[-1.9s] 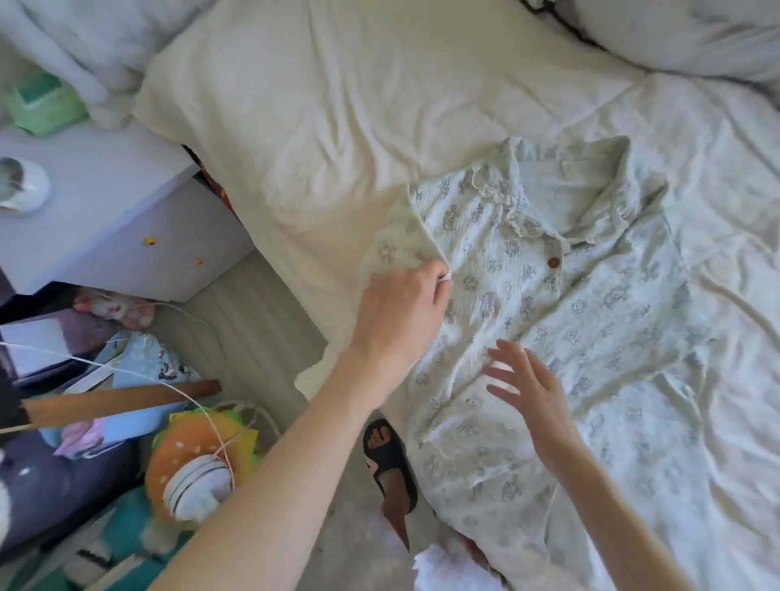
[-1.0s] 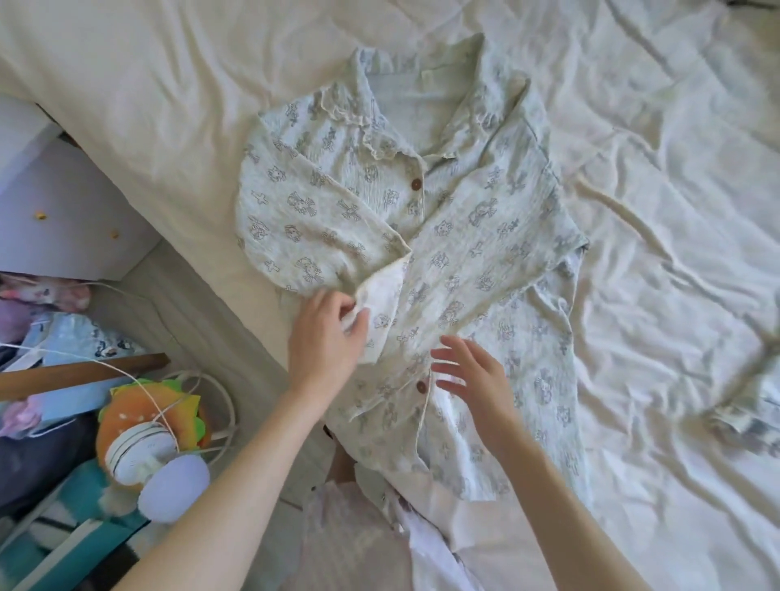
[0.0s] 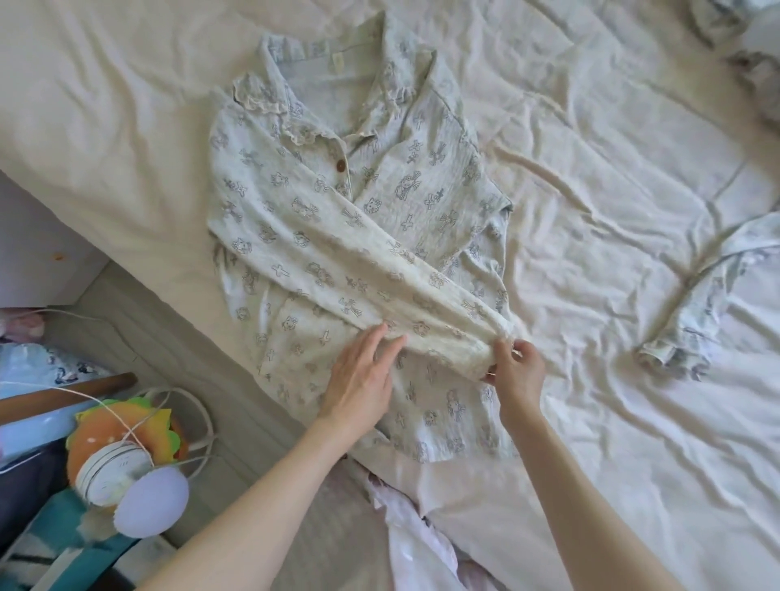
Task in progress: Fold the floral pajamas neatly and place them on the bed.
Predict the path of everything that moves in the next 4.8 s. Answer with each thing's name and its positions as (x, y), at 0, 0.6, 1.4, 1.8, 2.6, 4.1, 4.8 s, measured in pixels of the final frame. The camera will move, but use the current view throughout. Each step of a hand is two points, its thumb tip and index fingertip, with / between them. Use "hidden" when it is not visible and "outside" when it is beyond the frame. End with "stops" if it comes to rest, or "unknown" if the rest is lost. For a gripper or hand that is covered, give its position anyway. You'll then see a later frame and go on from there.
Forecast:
pale green floral pajama top: (360, 256) (355, 263) (329, 235) (351, 248) (361, 259) (349, 246) (345, 181)
left hand: (386, 364)/(403, 327) (213, 288)/(211, 276) (194, 242)/(202, 244) (228, 316)/(225, 320) (266, 455)/(262, 467) (130, 299)/(133, 301) (211, 269)/(208, 280)
right hand: (500, 338)/(495, 347) (340, 231)/(352, 204) (219, 103)/(230, 105) (262, 270)/(261, 243) (482, 430)/(495, 411) (564, 232)/(565, 238) (506, 218)/(493, 232)

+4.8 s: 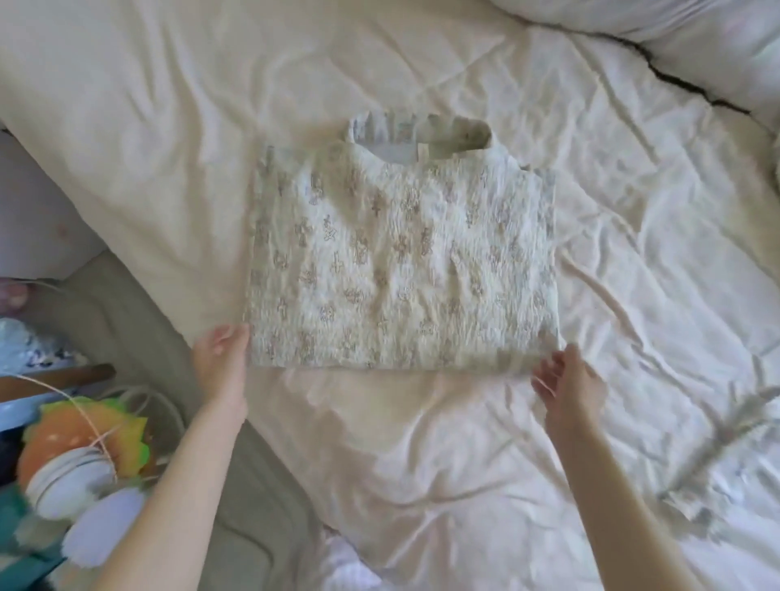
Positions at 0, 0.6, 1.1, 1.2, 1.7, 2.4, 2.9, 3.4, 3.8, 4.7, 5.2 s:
pale green floral pajama top: (402, 256) (403, 267) (404, 267) (409, 268) (411, 265) (414, 262) (413, 264) (420, 269) (523, 266) (502, 265) (486, 365)
left hand: (244, 325)/(236, 331) (231, 338)/(233, 338) (247, 329)/(230, 322) (250, 295)/(243, 295) (224, 189)/(232, 200) (237, 136)/(230, 139) (246, 320)/(233, 333) (271, 316)/(266, 308) (569, 385)/(572, 348) (418, 366)/(462, 340) (398, 458)/(455, 433)
right hand: (566, 343)/(548, 351) (588, 364)/(588, 371) (564, 304)/(562, 306) (558, 280)/(542, 299) (604, 224)/(600, 228) (619, 192)/(601, 199) (432, 321)/(446, 283) (411, 341)/(414, 311) (646, 320)/(586, 319) (551, 361)/(553, 355) (548, 471)/(548, 468)

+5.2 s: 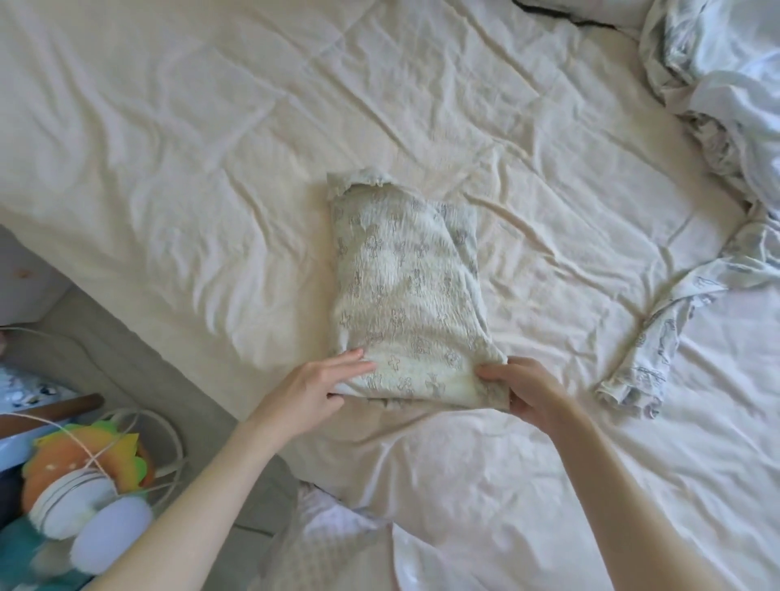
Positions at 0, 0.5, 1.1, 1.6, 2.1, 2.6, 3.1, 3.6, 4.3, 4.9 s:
pale green floral pajama top: (408, 299) (397, 284) (393, 262) (393, 262) (391, 265) (397, 272) (457, 488) outside outside outside
left hand: (333, 390)/(378, 357) (321, 270)/(331, 250) (374, 238)/(377, 207) (379, 239)/(378, 205) (326, 239)/(321, 249) (332, 236)/(333, 243) (331, 426)/(341, 424) outside outside outside
right hand: (474, 378)/(477, 377) (490, 279)/(474, 287) (400, 243)/(406, 212) (399, 247)/(406, 218) (456, 233)/(469, 261) (460, 256)/(462, 266) (585, 480)/(574, 472) outside outside outside

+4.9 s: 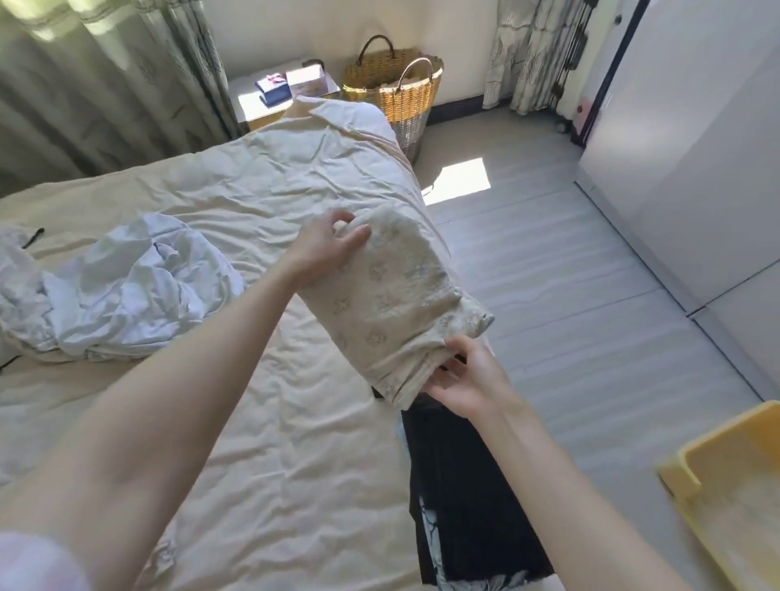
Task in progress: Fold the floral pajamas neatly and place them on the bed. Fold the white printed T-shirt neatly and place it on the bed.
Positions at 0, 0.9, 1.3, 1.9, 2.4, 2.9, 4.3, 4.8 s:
white T-shirt with bear print: (140, 286) (140, 286) (140, 286) (140, 286) (140, 286) (140, 286) (115, 311) outside
left hand: (367, 226)/(357, 221) (405, 296)/(401, 273) (405, 301)/(404, 274) (216, 494)/(185, 429) outside outside (81, 515)/(75, 475) outside
right hand: (436, 344)/(439, 331) (432, 305)/(425, 298) (423, 316)/(425, 287) (284, 471)/(292, 375) outside outside (49, 399)/(59, 395) outside

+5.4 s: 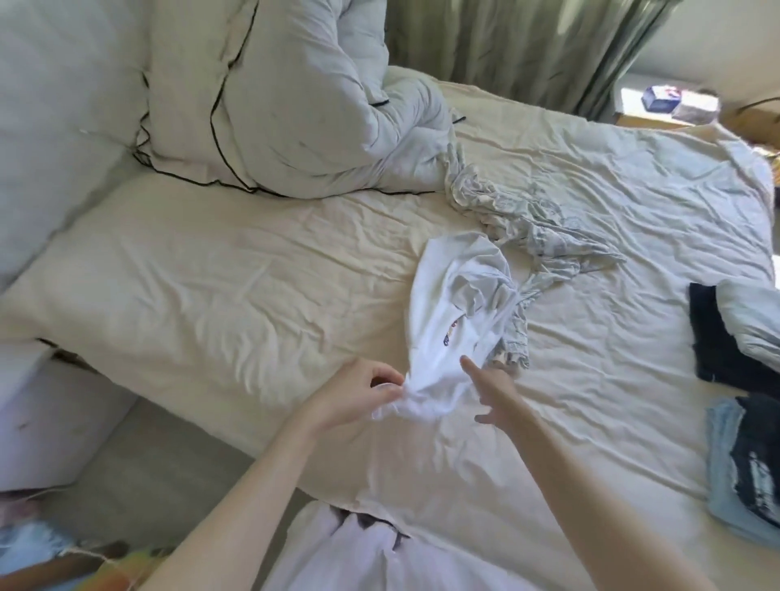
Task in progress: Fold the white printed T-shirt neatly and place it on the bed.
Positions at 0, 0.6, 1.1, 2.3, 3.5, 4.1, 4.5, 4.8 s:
white T-shirt with bear print: (453, 323) (433, 352) (430, 338) (344, 307) (278, 333) (253, 345) (284, 342) (256, 350)
left hand: (396, 390)/(407, 395) (359, 396)/(371, 382) (438, 286)/(431, 267) (258, 202)/(256, 204) (102, 274)/(130, 279) (36, 310)/(26, 302) (72, 302)/(64, 294) (56, 272)/(71, 283)
right hand: (458, 356)/(466, 372) (463, 316)/(469, 335) (461, 252)/(447, 260) (316, 110)/(320, 134) (231, 151)/(236, 171) (277, 114)/(284, 124) (284, 95)/(291, 109) (315, 135)/(322, 138)

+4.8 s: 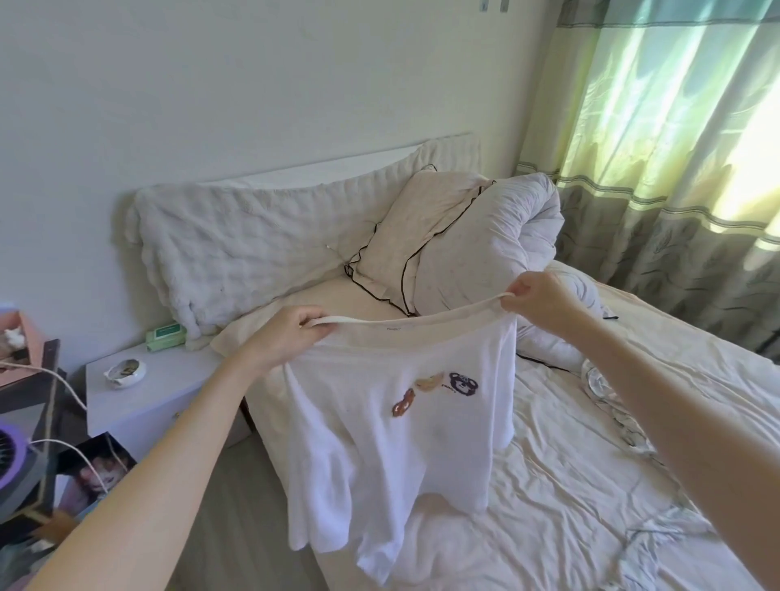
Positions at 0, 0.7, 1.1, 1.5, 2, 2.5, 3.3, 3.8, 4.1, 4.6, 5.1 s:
white T-shirt with bear print: (396, 426) (411, 439) (434, 454) (424, 496) outside (419, 510) (409, 431) (412, 448) (393, 425) (388, 428) (363, 408)
left hand: (334, 325)/(331, 333) (321, 328)/(320, 339) (325, 409)/(337, 383) (306, 418)/(304, 426) (231, 406)/(206, 428) (318, 325)/(301, 334) (365, 343)/(361, 342) (315, 371)/(316, 377) (283, 372)/(283, 376) (302, 389)/(299, 391) (284, 370)/(282, 375)
right hand: (500, 300)/(506, 303) (486, 317)/(505, 326) (501, 346)/(514, 354) (521, 382)/(521, 391) (702, 443)/(700, 470) (544, 321)/(548, 324) (449, 349)/(453, 347) (361, 412)/(365, 399) (359, 415)/(365, 398) (318, 425)/(329, 401) (307, 395)/(305, 398)

